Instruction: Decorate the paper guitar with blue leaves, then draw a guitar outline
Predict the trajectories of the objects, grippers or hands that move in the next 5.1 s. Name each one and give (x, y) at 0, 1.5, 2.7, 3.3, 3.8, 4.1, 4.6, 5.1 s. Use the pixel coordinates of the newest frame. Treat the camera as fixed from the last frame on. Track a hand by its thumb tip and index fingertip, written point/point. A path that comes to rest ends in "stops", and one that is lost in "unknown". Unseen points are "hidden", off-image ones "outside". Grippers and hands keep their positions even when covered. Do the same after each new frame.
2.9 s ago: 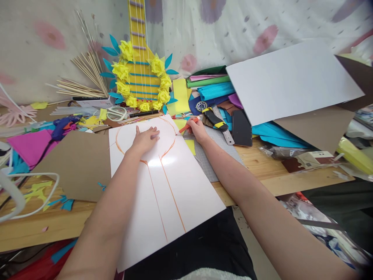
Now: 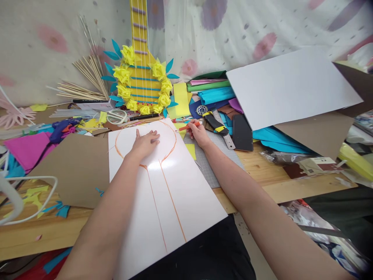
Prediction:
orange marker: (189, 127) (187, 125) (187, 124) (188, 127) (189, 129) (188, 140) (187, 144) (189, 144)
right hand: (187, 122)/(190, 126) (184, 121)/(185, 125) (185, 120)/(187, 124) (187, 121)/(189, 126) (187, 123)/(190, 129) (186, 135)/(189, 139) (185, 141)/(186, 144) (187, 140)/(188, 142)

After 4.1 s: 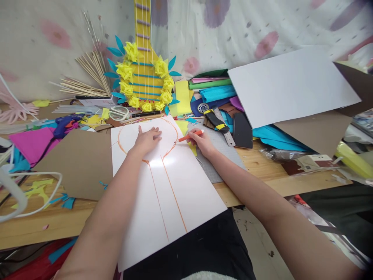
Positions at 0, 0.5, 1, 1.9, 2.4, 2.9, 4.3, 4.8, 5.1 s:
white board with orange guitar outline: (158, 175) (158, 175) (158, 175) (158, 175) (158, 175) (158, 175) (156, 176) (157, 176) (143, 171)
orange marker: (189, 136) (188, 141) (190, 140) (192, 134) (192, 133) (191, 134) (202, 130) (194, 136) (194, 138)
left hand: (159, 137)/(164, 133) (159, 137)/(163, 133) (159, 137)/(164, 133) (159, 137)/(163, 133) (159, 137)/(163, 133) (159, 137)/(164, 133) (154, 133)/(156, 126) (122, 134)/(112, 132) (114, 127)/(112, 128)
right hand: (188, 131)/(190, 135) (186, 137)/(187, 140) (188, 136)/(189, 139) (190, 131)/(192, 134) (190, 130)/(191, 133) (190, 130)/(191, 133) (195, 128)/(193, 127) (189, 139)/(189, 137) (191, 142)/(190, 135)

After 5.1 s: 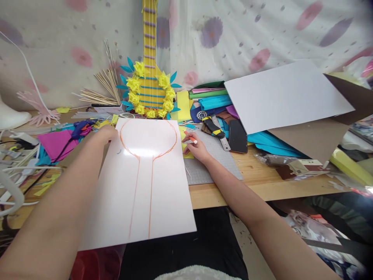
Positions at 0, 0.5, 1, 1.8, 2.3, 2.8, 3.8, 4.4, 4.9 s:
white board with orange guitar outline: (145, 170) (117, 153) (145, 163) (146, 117) (149, 122) (151, 116) (149, 133) (146, 153) (146, 153)
orange marker: (191, 142) (205, 132) (203, 120) (214, 131) (201, 139) (200, 138) (200, 135) (195, 128) (192, 127)
left hand: (122, 131)/(120, 132) (153, 111)/(159, 109) (182, 124)/(185, 117) (110, 120)/(119, 121) (106, 121)/(115, 127) (100, 108)/(113, 114) unknown
right hand: (188, 145)/(187, 139) (197, 133)/(201, 129) (198, 124)/(202, 119) (205, 135)/(212, 129) (198, 147)/(196, 141) (196, 147)/(195, 141) (193, 138)/(196, 135) (189, 131)/(192, 129) (190, 124)/(185, 126)

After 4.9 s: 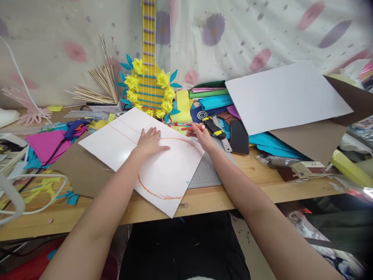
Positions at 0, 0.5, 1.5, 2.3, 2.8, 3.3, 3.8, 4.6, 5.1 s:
orange marker: (193, 128) (178, 130) (166, 133) (177, 131) (183, 131) (188, 132) (195, 132) (204, 136) (210, 140)
left hand: (169, 147)/(159, 131) (164, 148)/(158, 132) (148, 137)/(158, 132) stops
right hand: (192, 124)/(186, 127) (173, 128)/(175, 132) (162, 133)/(163, 135) (173, 131)/(175, 133) (179, 131)/(180, 133) (185, 131)/(186, 133) (190, 132)/(192, 133) (198, 136)/(202, 137) (205, 141)/(209, 142)

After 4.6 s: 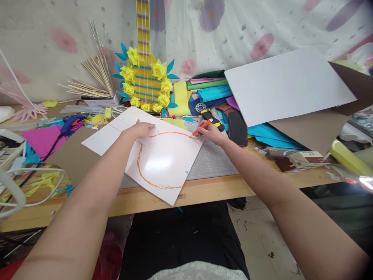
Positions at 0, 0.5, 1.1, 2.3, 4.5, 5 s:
white board with orange guitar outline: (143, 149) (143, 149) (143, 149) (143, 149) (152, 101) (165, 112)
orange marker: (202, 128) (208, 133) (210, 131) (209, 132) (212, 112) (215, 122)
left hand: (145, 132)/(155, 126) (146, 131)/(155, 126) (144, 131)/(155, 127) (145, 130)/(155, 127) (92, 102)/(87, 100) (130, 127)/(132, 125)
right hand: (196, 129)/(200, 129) (202, 134)/(207, 134) (204, 131)/(207, 132) (204, 133)/(208, 134) (200, 117)/(206, 107) (207, 124)/(211, 118)

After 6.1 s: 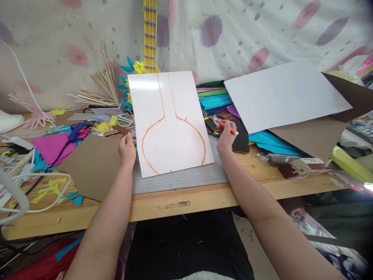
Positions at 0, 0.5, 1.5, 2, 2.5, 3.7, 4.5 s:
orange marker: (226, 127) (195, 120) (175, 126) (177, 125) (176, 126) (171, 128) (167, 135)
left hand: (128, 133)/(134, 138) (130, 133)/(136, 138) (138, 137)/(140, 144) stops
right hand: (229, 120)/(222, 123) (197, 111)/(191, 118) (171, 123)/(170, 123) (174, 123)/(173, 123) (172, 124)/(171, 125) (168, 128)/(166, 128) (163, 134)/(161, 135)

